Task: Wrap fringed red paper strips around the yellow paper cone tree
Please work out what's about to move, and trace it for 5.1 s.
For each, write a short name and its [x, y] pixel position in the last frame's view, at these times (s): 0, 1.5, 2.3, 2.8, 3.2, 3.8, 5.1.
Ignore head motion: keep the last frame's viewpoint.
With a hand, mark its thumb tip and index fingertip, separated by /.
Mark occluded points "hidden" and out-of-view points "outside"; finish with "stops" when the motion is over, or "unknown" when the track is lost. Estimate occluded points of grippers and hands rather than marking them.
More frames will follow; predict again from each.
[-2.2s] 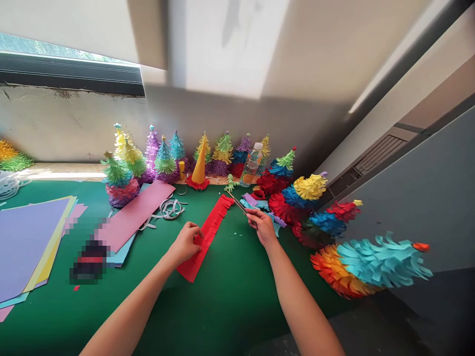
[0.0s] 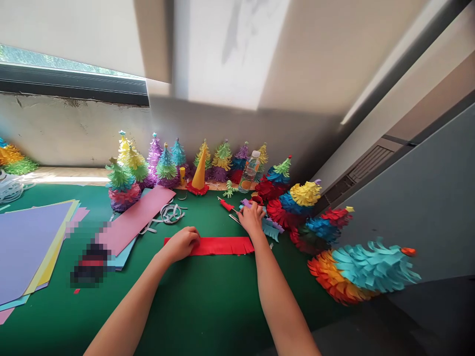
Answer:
fringed red paper strip: [212, 246] [209, 242] [300, 337] [251, 290] [204, 252] stops
thin wooden stick: [237, 213] [205, 238] [298, 332] [249, 284] [201, 248] stops
left hand: [190, 243]/[199, 248] [195, 240]/[200, 242] [281, 344]/[281, 345] [234, 281]/[240, 289] [189, 248]/[194, 250] [224, 298]/[234, 287] outside/[277, 342]
right hand: [240, 211]/[242, 212] [211, 239]/[212, 240] [303, 327]/[306, 339] [262, 280]/[260, 288] [210, 245]/[209, 247] [357, 327]/[368, 339] [333, 321]/[343, 324]

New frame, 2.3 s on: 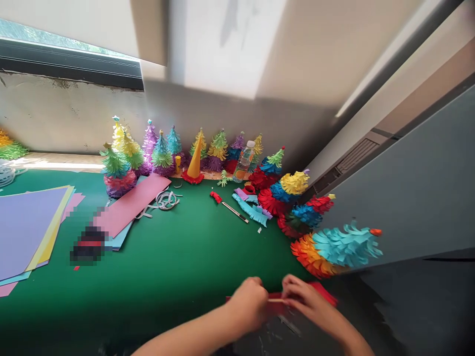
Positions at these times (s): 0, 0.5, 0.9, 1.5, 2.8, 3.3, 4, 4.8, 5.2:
fringed red paper strip: [278, 305] [238, 267] [197, 235] stops
thin wooden stick: [276, 300] [237, 261] [194, 231] stops
left hand: [261, 310]/[261, 311] [223, 259]/[228, 266] [183, 232]/[188, 234] [213, 274]/[223, 264] [245, 321]/[258, 308] [244, 324]/[258, 309] [244, 326]/[259, 310] stops
right hand: [281, 296]/[283, 306] [248, 257]/[246, 265] [203, 229]/[202, 231] [327, 296]/[335, 305] [308, 292]/[316, 296] [308, 292]/[315, 297] [308, 293]/[317, 298] [310, 293]/[318, 302] [309, 293]/[318, 302]

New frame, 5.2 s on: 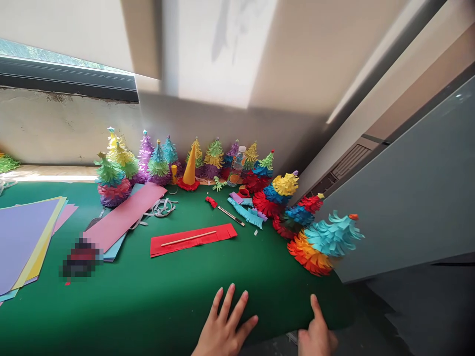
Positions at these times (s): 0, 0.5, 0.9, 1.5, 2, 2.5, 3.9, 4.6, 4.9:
thin wooden stick: [189, 238] [189, 238] [193, 237] [188, 235] [183, 241] [190, 231] stops
left hand: [246, 336]/[262, 315] [245, 341]/[258, 316] [194, 247]/[199, 246] [176, 235]/[179, 238] [164, 241]/[167, 245] [174, 231]/[178, 232] [173, 235]/[177, 235] [176, 229]/[179, 231] [176, 230]/[178, 231]
right hand: [309, 293]/[318, 302] [312, 295]/[305, 291] [232, 242]/[228, 236] [197, 235]/[196, 234] [196, 239]/[196, 240] [201, 230]/[201, 230] stops

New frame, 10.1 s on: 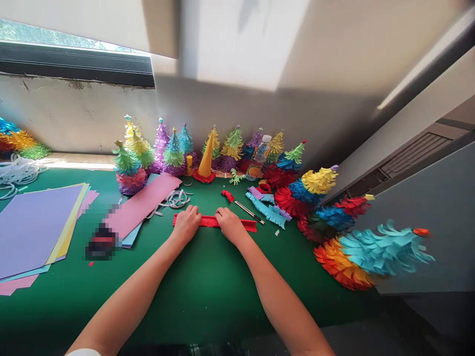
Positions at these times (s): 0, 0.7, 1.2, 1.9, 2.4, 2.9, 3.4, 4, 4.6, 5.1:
left hand: [196, 218]/[197, 221] [197, 219]/[199, 222] [195, 220]/[198, 224] [197, 222]/[198, 224] [196, 227]/[197, 226] [197, 227]/[202, 217] [196, 230]/[202, 218] stops
right hand: [223, 218]/[217, 220] [219, 218]/[216, 222] [217, 222]/[212, 224] [217, 225]/[213, 220] [217, 229]/[212, 218] [216, 227]/[211, 217] [215, 231]/[211, 219] [217, 235]/[211, 222] [212, 301]/[232, 348] [238, 346]/outside

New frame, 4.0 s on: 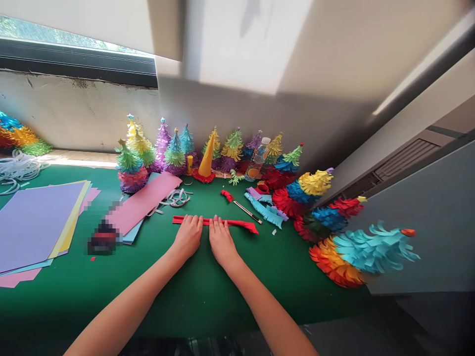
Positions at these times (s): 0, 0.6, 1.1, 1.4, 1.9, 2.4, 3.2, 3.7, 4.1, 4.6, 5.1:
right hand: [216, 233]/[210, 220] [214, 285]/[231, 326] [237, 324]/[250, 355] [216, 228]/[219, 233] [219, 219]/[213, 219] [216, 220]/[212, 217] [208, 235]/[211, 218] [206, 236]/[212, 220] [205, 235]/[210, 219] [204, 239]/[210, 223] [205, 240]/[210, 225]

